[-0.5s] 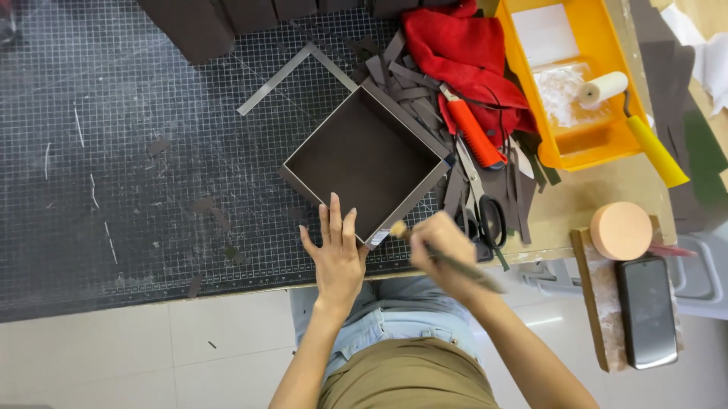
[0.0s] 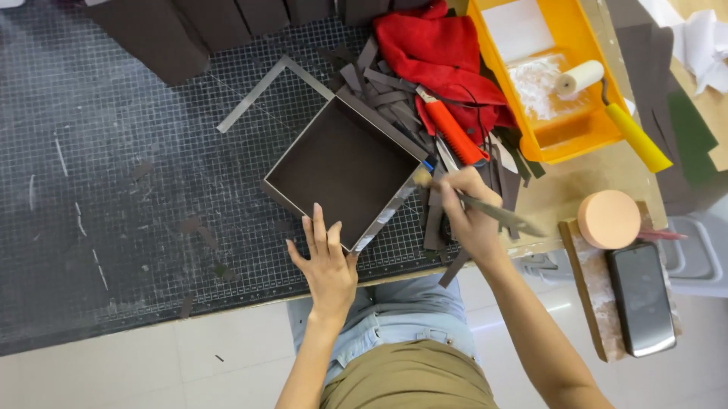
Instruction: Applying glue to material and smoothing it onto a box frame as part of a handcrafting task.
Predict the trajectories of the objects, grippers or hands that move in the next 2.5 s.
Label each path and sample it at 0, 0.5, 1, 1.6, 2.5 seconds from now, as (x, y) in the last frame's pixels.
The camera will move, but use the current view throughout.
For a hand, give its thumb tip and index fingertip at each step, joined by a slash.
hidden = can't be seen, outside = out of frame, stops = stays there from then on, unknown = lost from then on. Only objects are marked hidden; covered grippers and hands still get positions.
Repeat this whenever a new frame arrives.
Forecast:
glue brush with dark handle: (479, 206) (492, 186) (426, 275) (401, 280) (444, 217)
right hand: (442, 187)/(441, 193) (454, 170)/(452, 176) (388, 254)/(387, 261) (369, 262)/(372, 271) (424, 205)/(421, 215)

